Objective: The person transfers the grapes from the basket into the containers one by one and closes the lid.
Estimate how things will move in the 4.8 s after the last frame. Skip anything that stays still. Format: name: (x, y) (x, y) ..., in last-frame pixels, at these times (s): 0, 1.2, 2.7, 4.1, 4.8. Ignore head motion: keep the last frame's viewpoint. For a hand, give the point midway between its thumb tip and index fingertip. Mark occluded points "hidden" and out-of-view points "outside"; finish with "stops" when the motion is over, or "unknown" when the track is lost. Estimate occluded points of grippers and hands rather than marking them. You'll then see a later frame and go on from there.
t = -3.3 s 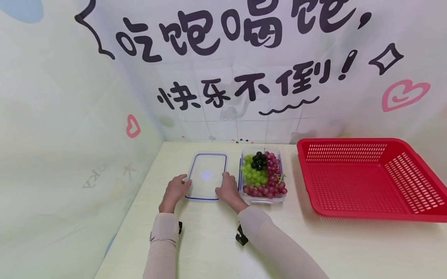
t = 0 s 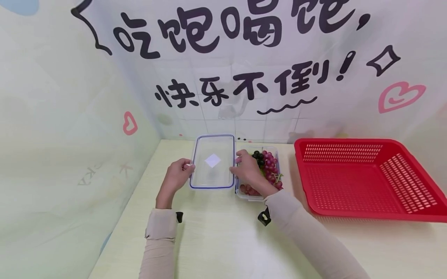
clear plastic lid with blue rim: (213, 161) (237, 148) (255, 136) (259, 150) (260, 151)
left hand: (187, 164) (210, 154) (226, 144) (231, 149) (232, 149)
right hand: (227, 160) (251, 147) (272, 140) (273, 147) (274, 150)

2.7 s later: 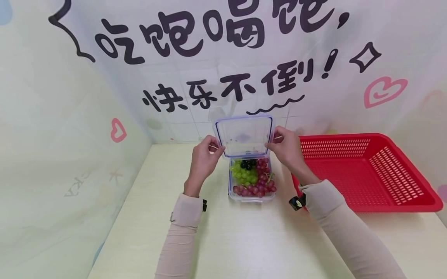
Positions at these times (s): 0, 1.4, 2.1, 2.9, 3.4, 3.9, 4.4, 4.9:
clear plastic lid with blue rim: (244, 137) (249, 151) (251, 152) (251, 158) (251, 161) (250, 163) (250, 166) (251, 167)
left hand: (215, 147) (221, 150) (223, 151) (228, 153) (229, 155) (227, 156) (228, 157) (222, 157)
right hand: (260, 141) (263, 147) (264, 150) (266, 159) (273, 159) (272, 161) (268, 166) (267, 168)

